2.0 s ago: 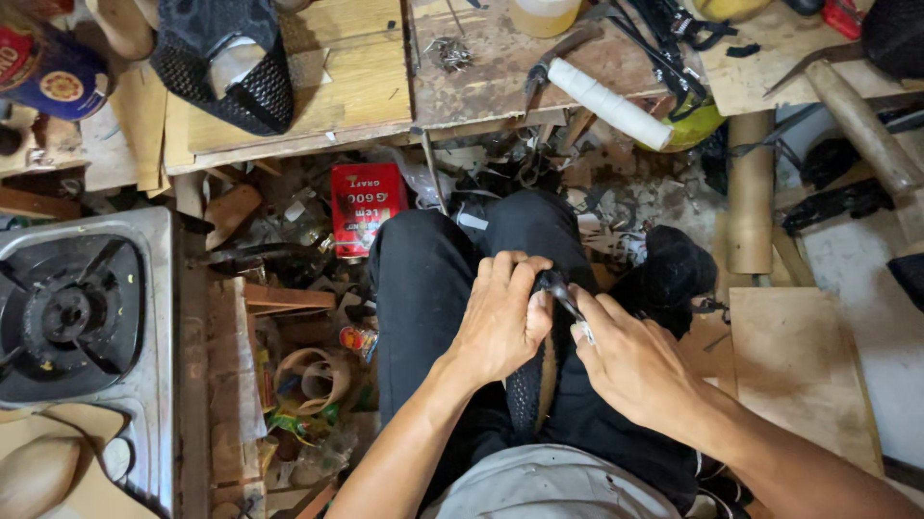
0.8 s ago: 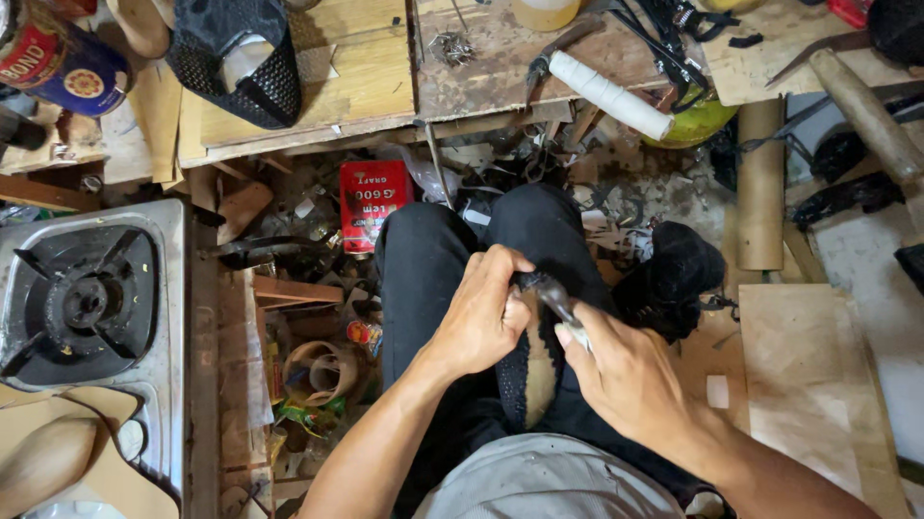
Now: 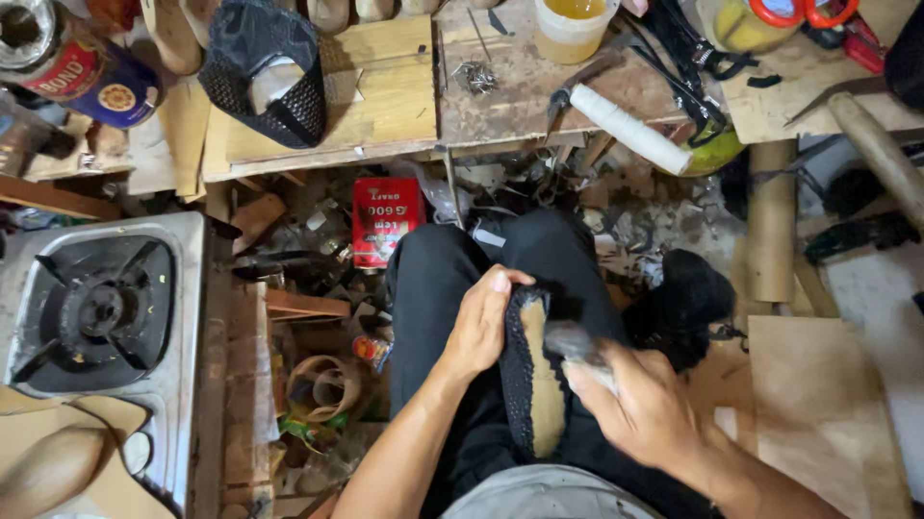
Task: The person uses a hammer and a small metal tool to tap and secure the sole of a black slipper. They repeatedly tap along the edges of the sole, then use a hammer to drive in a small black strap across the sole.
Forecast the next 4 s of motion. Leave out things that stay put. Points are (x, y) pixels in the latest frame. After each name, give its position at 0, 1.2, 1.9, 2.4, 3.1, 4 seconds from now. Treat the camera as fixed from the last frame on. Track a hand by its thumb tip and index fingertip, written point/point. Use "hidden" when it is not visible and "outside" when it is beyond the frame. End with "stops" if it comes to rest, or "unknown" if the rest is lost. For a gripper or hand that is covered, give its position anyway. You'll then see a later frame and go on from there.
black mesh slipper on wooden last: (534, 375) (449, 331) (469, 319) (460, 324) (496, 291) (507, 276)
metal pincers with white-wrapped handles: (585, 360) (500, 319) (489, 347) (483, 375) (573, 417) (573, 417)
left hand: (502, 277)/(525, 282) (440, 317)/(434, 283) (455, 333)/(446, 295) (446, 357)/(444, 318) (415, 300)/(430, 281) (460, 323)/(439, 270)
right hand: (567, 365)/(579, 349) (502, 346)/(491, 308) (497, 372)/(493, 335) (477, 399)/(477, 366) (507, 356)/(507, 329) (468, 305)/(446, 280)

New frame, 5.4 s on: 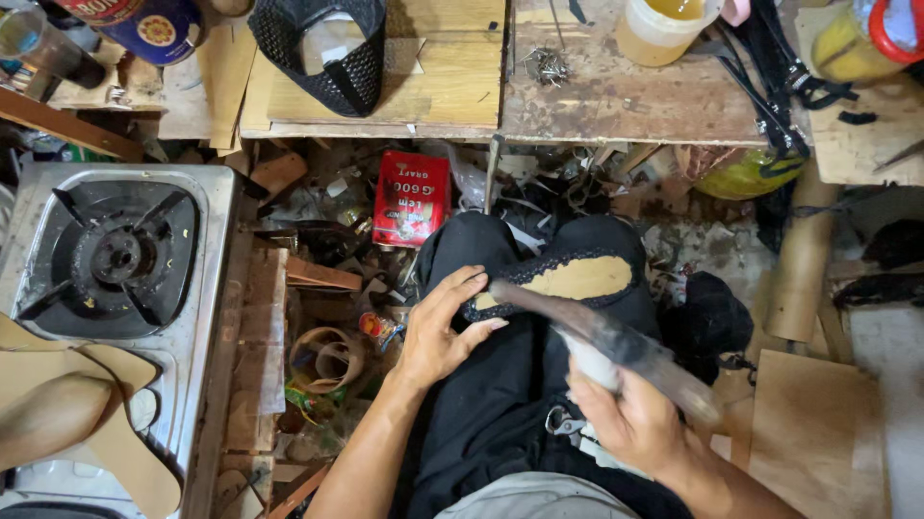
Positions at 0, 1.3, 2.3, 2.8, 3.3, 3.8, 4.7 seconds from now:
hammer with white-wrapped handle: (596, 353) (533, 325) (567, 387) (594, 328) (607, 322) (656, 314) (750, 328)
left hand: (499, 325)/(481, 277) (503, 324)/(469, 267) (501, 315)/(470, 263) (496, 329)/(473, 273) (513, 288)/(516, 252) (512, 300)/(518, 263) (518, 310)/(522, 265)
right hand: (584, 381)/(582, 357) (527, 354)/(531, 327) (534, 378)/(546, 343) (580, 357)/(586, 336) (611, 344)/(617, 339) (650, 345)/(652, 315) (713, 332)/(713, 314)

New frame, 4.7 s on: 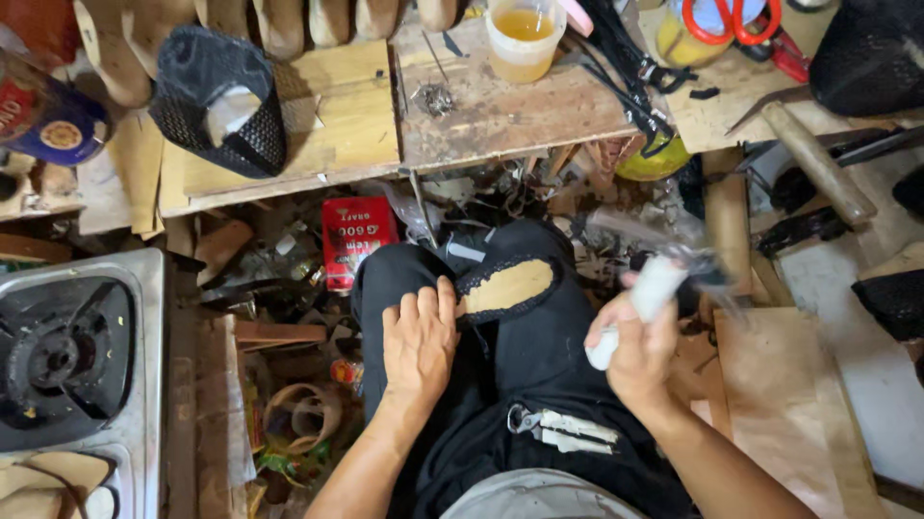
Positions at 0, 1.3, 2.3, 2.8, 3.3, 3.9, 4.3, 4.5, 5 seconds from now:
black mesh slipper on wooden last: (488, 294) (477, 292) (474, 315) (498, 321) (478, 319) (479, 328) (468, 316) (472, 315) (460, 319)
metal pincers with white-wrapped handles: (560, 428) (549, 437) (581, 373) (600, 336) (590, 326) (588, 324) (575, 242) (530, 148) (485, 85)
hammer with white-wrapped handle: (650, 291) (585, 137) stops
left hand: (449, 321)/(443, 279) (445, 338)/(409, 290) (435, 368)/(412, 315) (461, 389)/(473, 332) (443, 365)/(414, 310) (444, 390)/(431, 335) (426, 366)/(391, 313) (431, 364)/(396, 312) (427, 367)/(388, 317)
right hand: (611, 302)/(612, 285) (563, 454)/(544, 408) (568, 401)/(563, 341) (595, 355)/(598, 357) (583, 334)/(574, 303) (593, 340)/(571, 315) (562, 256)/(554, 222) (521, 166)/(508, 132) (481, 91)/(483, 75)

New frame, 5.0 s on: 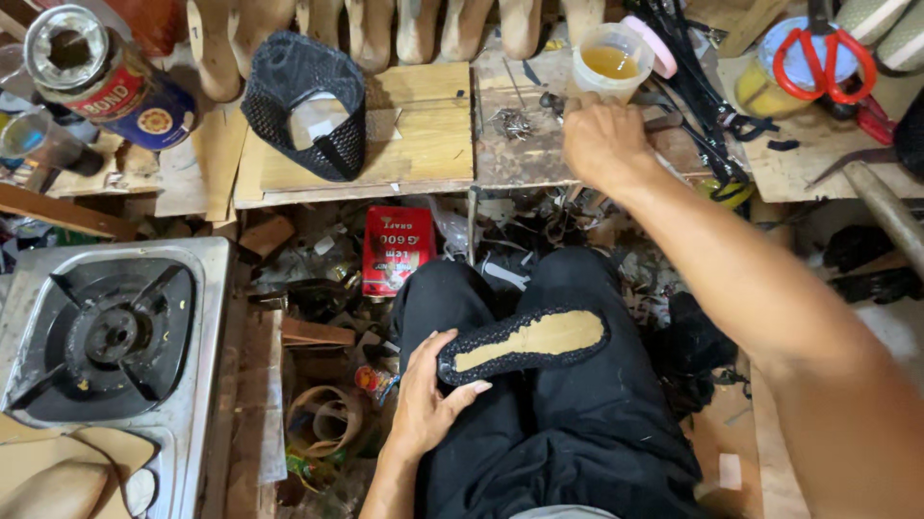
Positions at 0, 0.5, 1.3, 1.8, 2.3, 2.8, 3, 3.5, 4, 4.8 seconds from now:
black mesh slipper on wooden last: (523, 343) (549, 391) (633, 389) (632, 380) (633, 369) (628, 363) (626, 368) (627, 375) stops
metal pincers with white-wrapped handles: (566, 111) (570, 140) stops
left hand: (483, 389)/(449, 333) (502, 441)/(492, 401) (633, 461)/(594, 381) (630, 437)/(600, 376) (605, 386)/(602, 365) (610, 386)/(598, 358) (604, 398)/(596, 362) (633, 438)/(597, 370) (630, 448)/(595, 369) (631, 459)/(592, 379)
right hand: (572, 118)/(573, 102) (631, 147)/(634, 128) (713, 72)/(712, 74) (702, 71)/(700, 77) (691, 55)/(691, 57) (678, 52)/(693, 47) (684, 48)/(690, 47) (677, 61)/(679, 57) (667, 72)/(682, 67) outside

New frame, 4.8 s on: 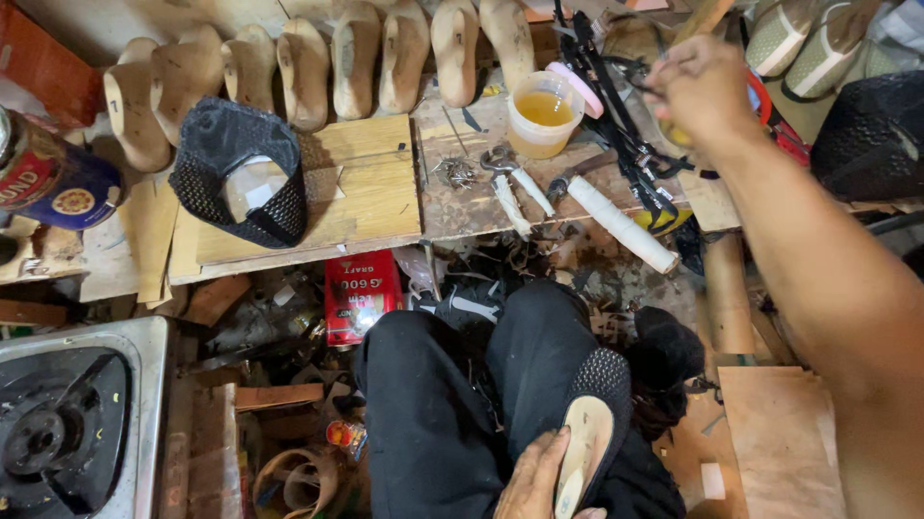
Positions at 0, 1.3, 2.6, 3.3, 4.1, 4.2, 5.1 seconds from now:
black mesh slipper on wooden last: (589, 430) (610, 463) (610, 463) (610, 463) (610, 463) (610, 463) (574, 476)
thin black strap with buckle: (642, 84) (504, 398) (571, 428) (577, 458) (570, 476) (571, 466) (550, 503)
left hand: (604, 514)/(559, 429) (507, 396)/(528, 396) (594, 466)/(580, 421) (547, 448)/(559, 456) (544, 472)/(551, 477) (545, 468)/(552, 473) (528, 477)/(534, 483)
right hand: (657, 52)/(656, 48) (707, 85)/(704, 77) (624, 454)/(632, 479) (663, 501)/(649, 501) outside/(622, 513) (639, 515)/(621, 508) outside

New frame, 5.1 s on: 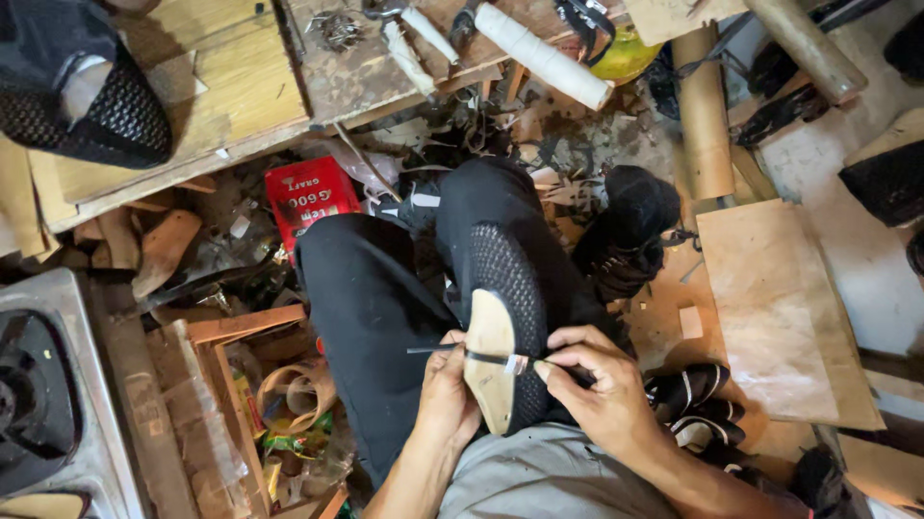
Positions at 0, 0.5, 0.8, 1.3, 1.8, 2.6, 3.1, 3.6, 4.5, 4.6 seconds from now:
black mesh slipper on wooden last: (504, 329) (434, 348) (407, 366) (403, 368) (404, 366) (420, 358) (424, 366) (488, 279) (531, 279) (532, 279)
thin black strap with buckle: (488, 358) (445, 385) (433, 415) (431, 427) (431, 425) (444, 418) (420, 420) (475, 331) (516, 318) (517, 321)
left hand: (469, 339)/(474, 344) (413, 334)/(442, 326) (394, 343)/(440, 347) (390, 349)/(427, 340) (394, 346)/(426, 336) (396, 338)/(445, 339) (393, 350)/(442, 345) (461, 327)/(465, 322) (487, 328)/(496, 330) (486, 329)/(494, 333)
right hand: (544, 372)/(549, 366) (505, 370)/(503, 366) (487, 402)/(491, 393) (485, 412)/(488, 412) (491, 413)/(494, 414) (499, 401)/(506, 405) (497, 399)/(485, 360) (500, 341)/(521, 259) (569, 290)/(525, 267) (567, 294)/(522, 270)

